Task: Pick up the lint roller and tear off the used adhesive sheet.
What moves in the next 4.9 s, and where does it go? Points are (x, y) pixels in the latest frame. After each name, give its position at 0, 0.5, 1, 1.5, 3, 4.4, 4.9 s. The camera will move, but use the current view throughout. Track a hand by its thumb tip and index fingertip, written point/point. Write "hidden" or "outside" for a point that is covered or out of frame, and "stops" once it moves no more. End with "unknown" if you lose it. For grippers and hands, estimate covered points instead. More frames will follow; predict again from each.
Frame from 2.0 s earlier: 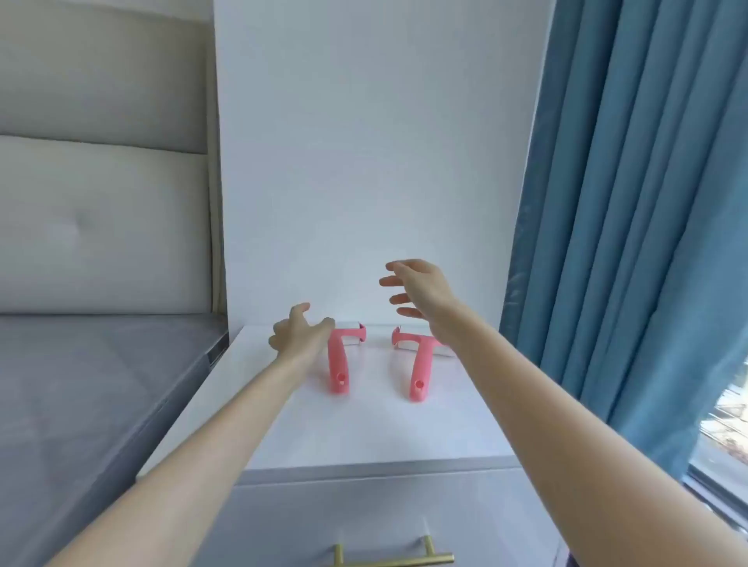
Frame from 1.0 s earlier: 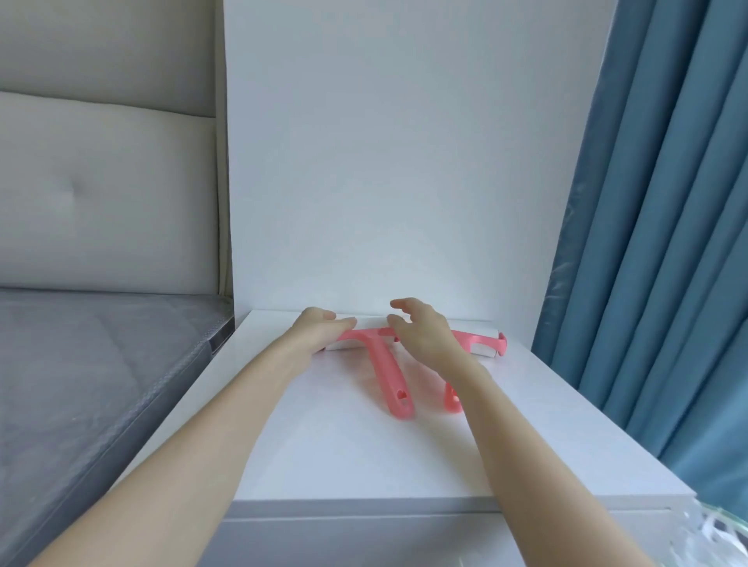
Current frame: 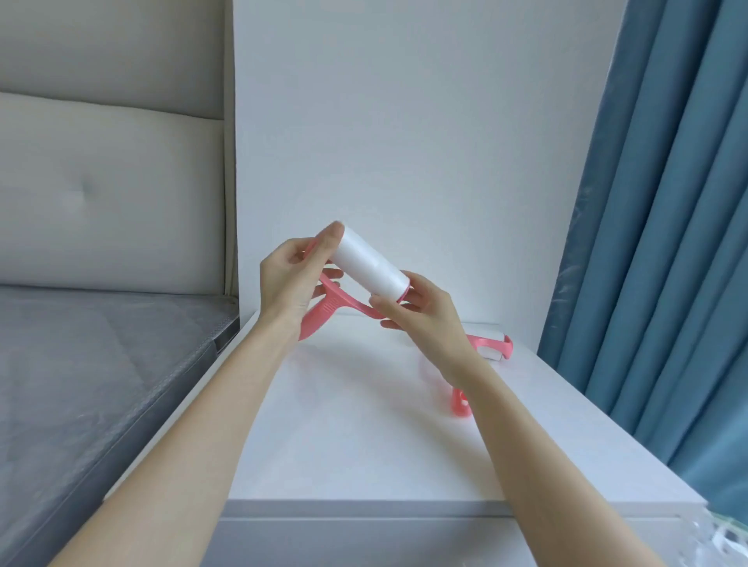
left hand: (338, 224)/(334, 245) (351, 250)/(322, 248) (359, 247)/(340, 227) (362, 256)/(343, 230) (368, 258)/(347, 230) stops
right hand: (374, 299)/(379, 279) (371, 306)/(385, 272) (374, 317)/(370, 288) (376, 323)/(369, 297) (369, 329)/(361, 314) (376, 324)/(367, 312) (379, 315)/(366, 331)

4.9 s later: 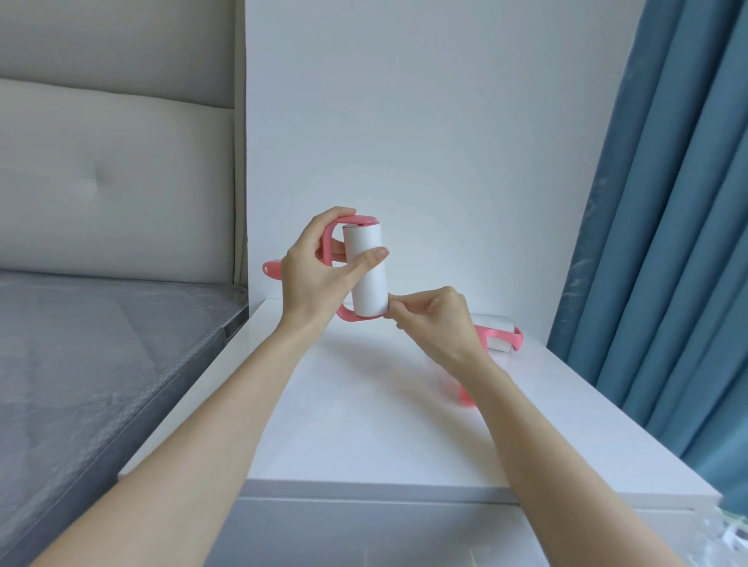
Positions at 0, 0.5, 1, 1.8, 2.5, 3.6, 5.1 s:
pink lint roller: (354, 265) (352, 266) (350, 267) (356, 267) (383, 264) (391, 269) (360, 288)
white adhesive sheet: hidden hidden (380, 305) (395, 267) (434, 264) (448, 274) (472, 277)
left hand: (382, 248)/(357, 211) (379, 247)/(354, 211) (378, 248)/(351, 213) (350, 240)/(333, 212) (375, 264)/(366, 257) (380, 271)/(378, 266) (347, 277)/(350, 282)
right hand: (389, 304)/(375, 320) (386, 309)/(373, 301) (390, 303)/(377, 315) (388, 290)/(383, 271) (417, 285)/(430, 264) (431, 277)/(457, 263) (470, 285)/(472, 276)

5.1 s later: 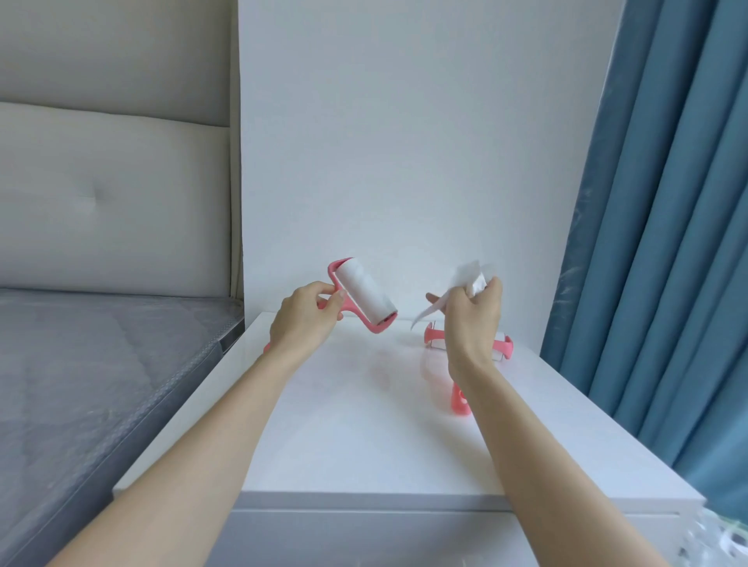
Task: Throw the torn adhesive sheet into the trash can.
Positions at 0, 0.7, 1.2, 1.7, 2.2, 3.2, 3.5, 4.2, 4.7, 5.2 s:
pink lint roller: (353, 300) (340, 325) (344, 334) stops
white adhesive sheet: (460, 288) (410, 293) (397, 289) (384, 287) (373, 291) (384, 299) (413, 288) (563, 286) (726, 381) outside
left hand: (340, 289)/(343, 294) (321, 303)/(316, 303) (383, 310)/(376, 292) (374, 305)/(376, 303) (351, 296)/(355, 304) (379, 298)/(385, 298) (371, 281)/(381, 287) (491, 313)/(494, 292) (668, 416)/(668, 401) (708, 458)/(684, 484)
right hand: (459, 296)/(461, 287) (427, 291)/(417, 301) (412, 291)/(401, 302) (403, 290)/(391, 303) (406, 292)/(419, 277) (395, 298)/(392, 297) (437, 285)/(429, 292) (613, 296)/(607, 295) outside outside

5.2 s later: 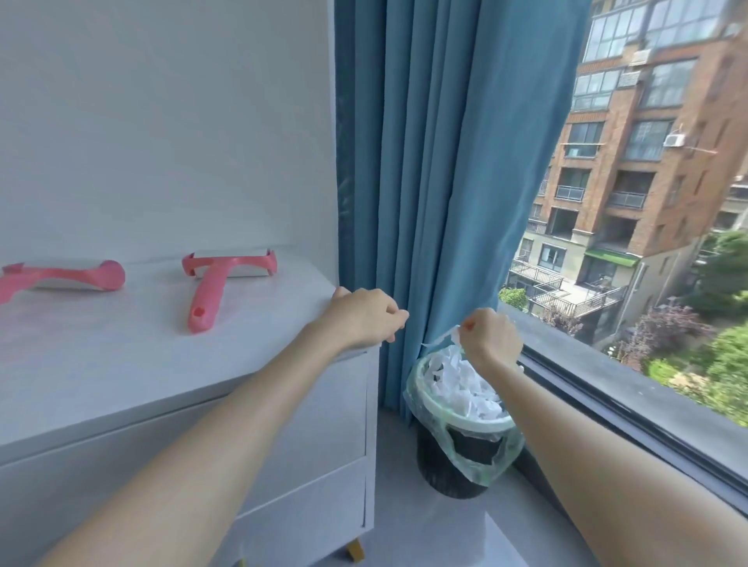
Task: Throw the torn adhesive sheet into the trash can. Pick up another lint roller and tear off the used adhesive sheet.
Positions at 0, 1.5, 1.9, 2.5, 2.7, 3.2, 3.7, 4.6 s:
pink lint roller: (219, 274) (219, 274) (198, 264) (137, 206) (109, 218) (73, 236) (53, 244) (63, 251)
left hand: (402, 305)/(397, 329) (199, 287)/(171, 273) (188, 287)/(190, 281) (84, 255)/(90, 226) (68, 259)/(80, 227) (48, 202)/(70, 218) (46, 207)/(50, 229) (58, 209)/(55, 242)
right hand: (480, 339)/(470, 346) (284, 262)/(275, 249) (260, 259)/(250, 249) (184, 221)/(200, 209) (173, 222)/(167, 231) (149, 230)/(127, 265) (123, 269)/(114, 249) (127, 287)/(124, 268)

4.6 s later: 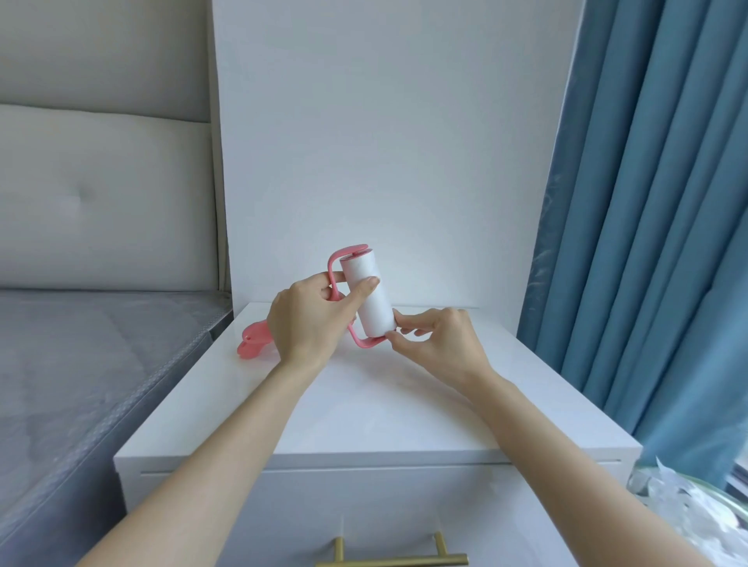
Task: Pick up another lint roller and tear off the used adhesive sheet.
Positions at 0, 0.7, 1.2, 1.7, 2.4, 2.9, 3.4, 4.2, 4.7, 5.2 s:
pink lint roller: (360, 300) (359, 299) (356, 300) (358, 301) (355, 300) (358, 295) (360, 299) (359, 301) (352, 284) (356, 276)
left hand: (372, 270)/(350, 291) (375, 271)/(346, 291) (373, 272)/(348, 288) (373, 275)/(349, 296) (370, 271)/(345, 307) (371, 267)/(351, 288) (379, 277)/(345, 315) (380, 279)/(345, 316) (357, 254)/(349, 277) (362, 252)/(336, 228)
right hand: (390, 336)/(385, 319) (389, 336)/(382, 320) (400, 327)/(381, 320) (394, 330)/(385, 320) (394, 327)/(384, 314) (396, 326)/(388, 310) (397, 331)/(385, 320) (397, 332)/(384, 325) (405, 317)/(386, 296) (399, 299)/(394, 272)

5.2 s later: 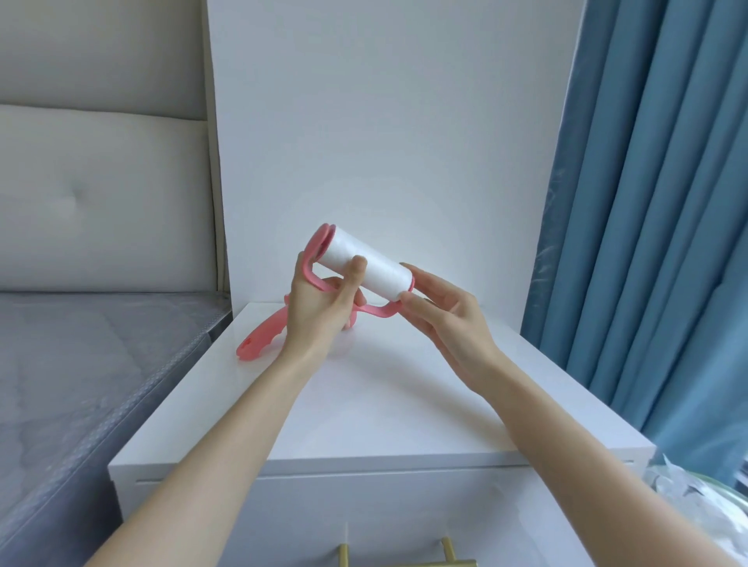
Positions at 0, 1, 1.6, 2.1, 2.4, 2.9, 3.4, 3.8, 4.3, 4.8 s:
pink lint roller: (356, 275) (362, 271) (366, 273) (372, 273) (372, 274) (364, 271) (375, 273) (388, 267) (395, 277) (391, 276)
left hand: (362, 251)/(335, 226) (388, 258)/(349, 240) (394, 264)/(371, 249) (397, 270)/(376, 249) (401, 271)/(375, 253) (379, 264)/(378, 261) (386, 282)/(357, 263) (369, 293)/(367, 280) (374, 299)/(372, 284) (373, 296)/(373, 284)
right hand: (401, 298)/(395, 271) (408, 282)/(405, 240) (413, 279)/(402, 246) (417, 277)/(404, 248) (422, 275)/(409, 250) (407, 284)/(406, 251) (414, 292)/(414, 263) (434, 291)/(433, 261) (439, 292)/(433, 284) (448, 284)/(437, 282)

